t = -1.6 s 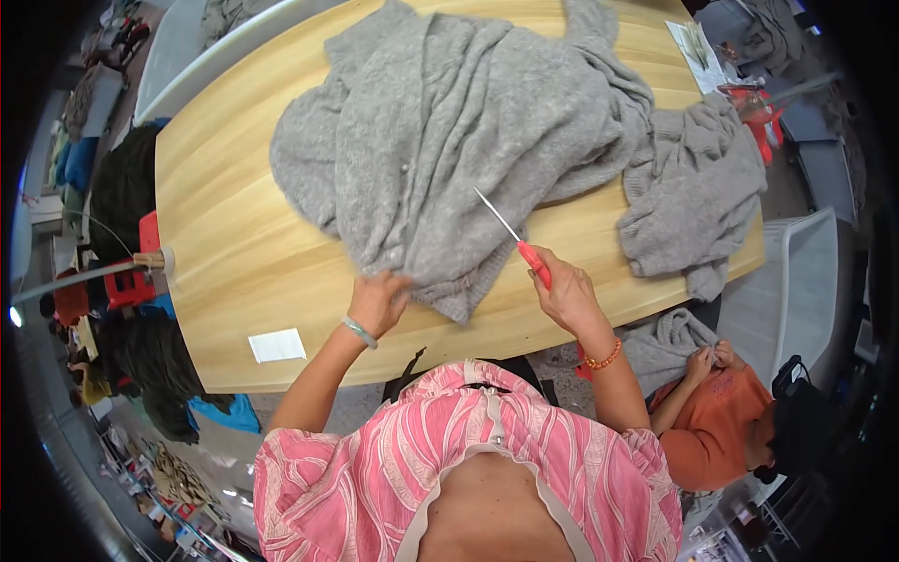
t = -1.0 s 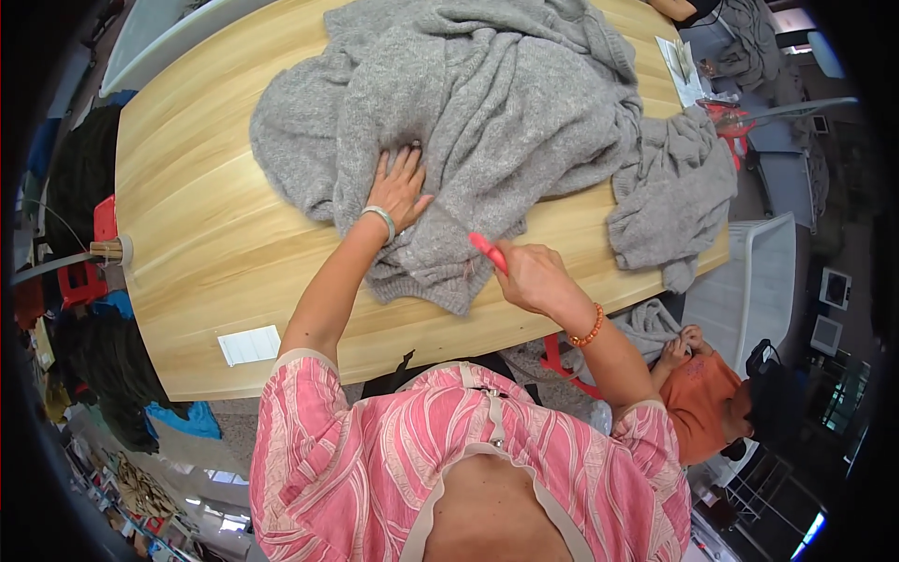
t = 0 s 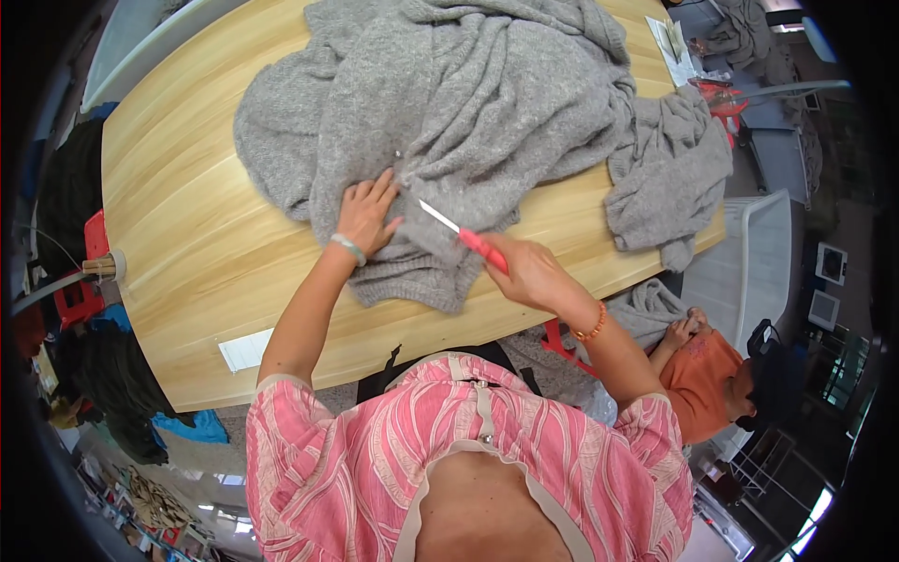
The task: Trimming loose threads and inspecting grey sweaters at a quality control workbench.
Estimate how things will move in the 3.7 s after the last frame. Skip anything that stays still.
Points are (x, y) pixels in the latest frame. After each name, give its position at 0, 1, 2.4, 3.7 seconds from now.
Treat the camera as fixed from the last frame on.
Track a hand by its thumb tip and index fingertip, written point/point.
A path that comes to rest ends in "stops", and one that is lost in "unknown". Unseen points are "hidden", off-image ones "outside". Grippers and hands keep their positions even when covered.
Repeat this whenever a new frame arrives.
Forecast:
red air blow gun with metal nozzle: (469, 239) (534, 255) (515, 259) (511, 269)
left hand: (398, 219)/(397, 183) (403, 193)/(390, 178) (434, 202)/(434, 195) (413, 180)/(417, 177)
right hand: (487, 277)/(486, 258) (539, 271)/(537, 258) (527, 281)/(532, 268) (529, 293)/(534, 284)

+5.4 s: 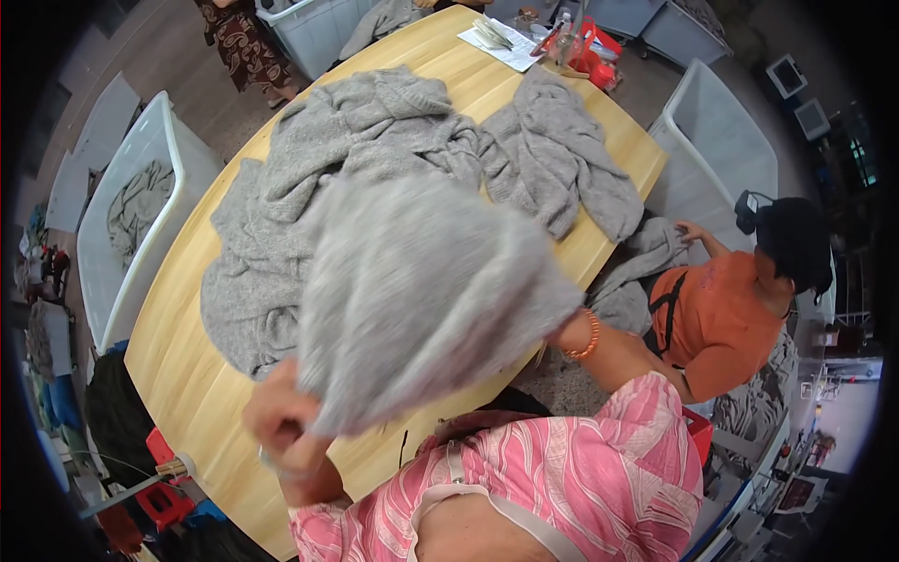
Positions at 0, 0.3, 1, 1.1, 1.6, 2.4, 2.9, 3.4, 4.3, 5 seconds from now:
red air blow gun with metal nozzle: hidden (620, 193) (502, 228) (502, 224) (514, 232) (485, 252) (482, 255) (441, 296) (372, 337) (369, 272)
grey knit sweater: (421, 288) (574, 135) (552, 153) stops
grey knit sweater: hidden hidden (371, 245) (372, 254) (385, 233) (373, 255) (355, 267) (334, 274) (329, 275) (342, 249)
left hand: (341, 419)/(330, 412) (471, 239)/(459, 185) (362, 321)/(366, 309) (346, 341)/(349, 335) (388, 283)/(374, 257) (337, 318)/(333, 312) (351, 375)/(328, 374) (314, 312)/(291, 302) (312, 332)/(309, 327) (306, 272)/(309, 267)
right hand: (502, 307)/(498, 252) (617, 210)/(611, 211) (513, 243)/(504, 222) (512, 243)/(503, 222) (524, 249)/(516, 230) (499, 267)/(486, 244) (493, 273)/(478, 252) (460, 306)/(438, 287) (399, 337)/(377, 324) (388, 288)/(376, 270)

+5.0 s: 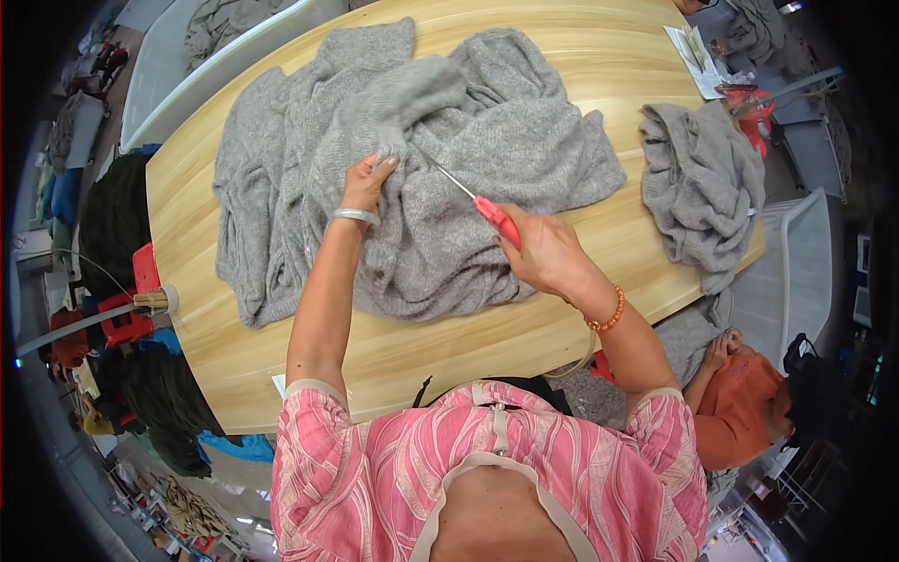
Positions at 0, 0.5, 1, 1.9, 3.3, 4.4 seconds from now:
red air blow gun with metal nozzle: (486, 208) (458, 270) (566, 223) (553, 272) (503, 201) (515, 236)
grey knit sweater: (449, 155) (444, 170) (413, 165) (473, 159) (419, 153) (383, 160)
left hand: (394, 160)/(398, 155) (376, 169)/(382, 165) (142, 185)/(137, 182) (459, 162)/(465, 154) (424, 174)/(421, 168) (418, 151)/(378, 136)
right hand: (500, 240)/(494, 210) (490, 283)/(479, 264) (561, 249)/(561, 219) (569, 297)/(567, 268) (519, 233)/(520, 211) (526, 262)/(524, 230)

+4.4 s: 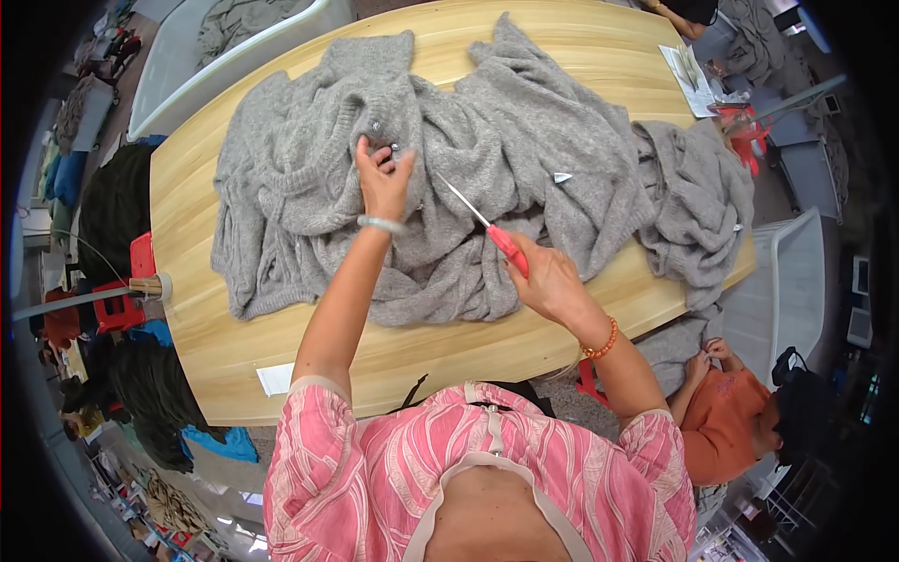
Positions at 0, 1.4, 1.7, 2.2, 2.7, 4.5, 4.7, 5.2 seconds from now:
red air blow gun with metal nozzle: (499, 237) (445, 313) (610, 270) (751, 224) (665, 231) (499, 235) (495, 233) (504, 251)
grey knit sweater: (379, 162) (365, 213) (619, 238) (691, 227) stops
grey knit sweater: (562, 148) (562, 148) (562, 148) (562, 148) (586, 150) (377, 193) (366, 191) (378, 191)
left hand: (412, 154)/(376, 139) (267, 367)/(251, 351) (564, 392)/(588, 389) (562, 258)/(581, 232) (459, 161)/(476, 142) (303, 211)/(296, 183) (288, 227)/(293, 205) (441, 239)/(446, 203)
right hand: (508, 263)/(507, 233) (473, 331)/(443, 298) (649, 342)/(643, 311) (740, 229)/(739, 232) (656, 248)/(659, 239) (506, 260)/(501, 223) (504, 258)/(499, 221) (516, 275)/(513, 242)

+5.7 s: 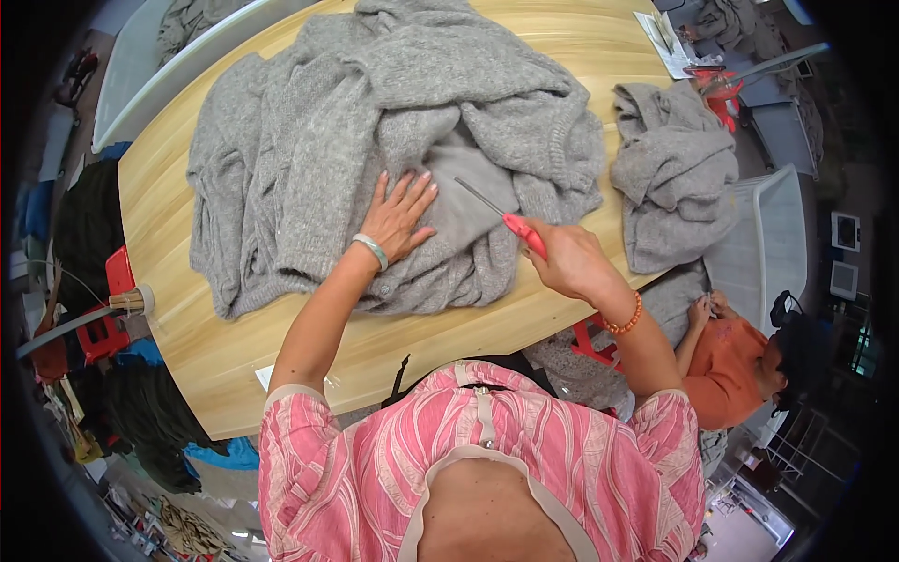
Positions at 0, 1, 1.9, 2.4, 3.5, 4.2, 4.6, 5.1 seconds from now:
red air blow gun with metal nozzle: (515, 225) (531, 236) (500, 286) (476, 260) (454, 304) (458, 294) (469, 295) (565, 268)
grey knit sweater: (400, 155) (367, 167) (397, 168) (389, 175) (384, 180) (385, 181) (371, 174) (350, 299)
left hand: (432, 229)/(435, 186) (228, 163)/(226, 152) (383, 211)/(386, 204) (287, 250)/(292, 221) (366, 244)/(364, 242) (307, 280)/(301, 268) (257, 199)/(250, 188) (221, 339)/(186, 338)
right hand: (530, 247)/(524, 220) (538, 262)/(528, 226) (518, 306)/(502, 274) (483, 269)/(463, 233) (476, 314)/(461, 297) (480, 303)/(460, 284) (489, 306)/(471, 286) (425, 322)/(404, 306)

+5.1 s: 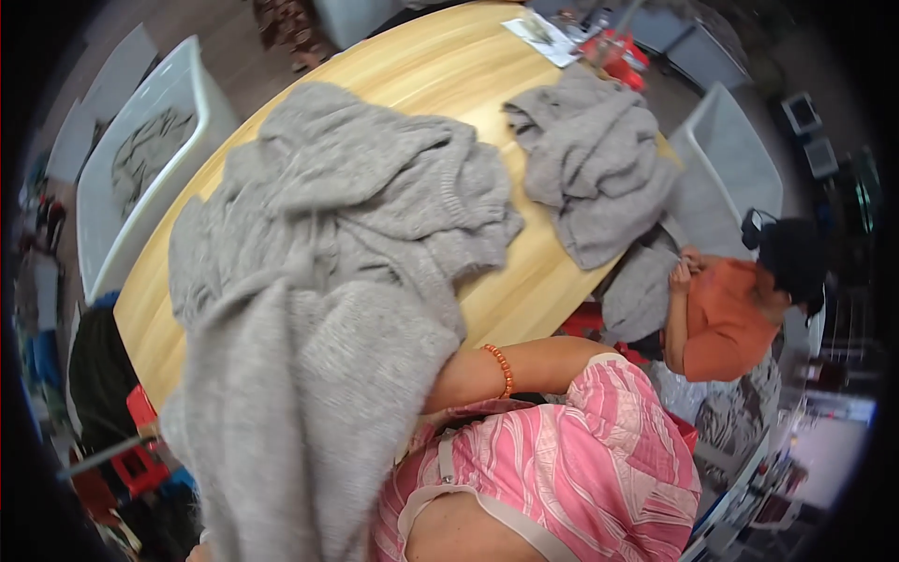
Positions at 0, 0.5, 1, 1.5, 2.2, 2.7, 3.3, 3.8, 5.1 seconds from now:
red air blow gun with metal nozzle: (498, 301) (566, 252) (615, 213) (511, 226) (460, 293) (472, 265) (461, 262) (484, 278) (472, 315)
grey knit sweater: (309, 386) (544, 135) (581, 137) stops
grey knit sweater: (400, 176) (400, 177) (399, 178) (353, 251) (357, 246) (366, 231) (375, 237) (360, 270) (371, 273)
left hand: (209, 427)/(191, 432) (462, 242)/(452, 192) (421, 222)/(432, 211) (336, 419)/(339, 404) (394, 280)/(386, 258) (408, 246)/(414, 219) (393, 236)/(392, 212) (361, 289)/(358, 274) (370, 289)/(373, 284)
right hand: (373, 390)/(353, 381) (601, 168)/(633, 126) (601, 224)/(603, 228) (517, 243)/(508, 213) (480, 308)/(465, 284) (487, 285)/(480, 262) (479, 279)/(477, 263) (492, 294)/(482, 275) (489, 333)/(480, 315)

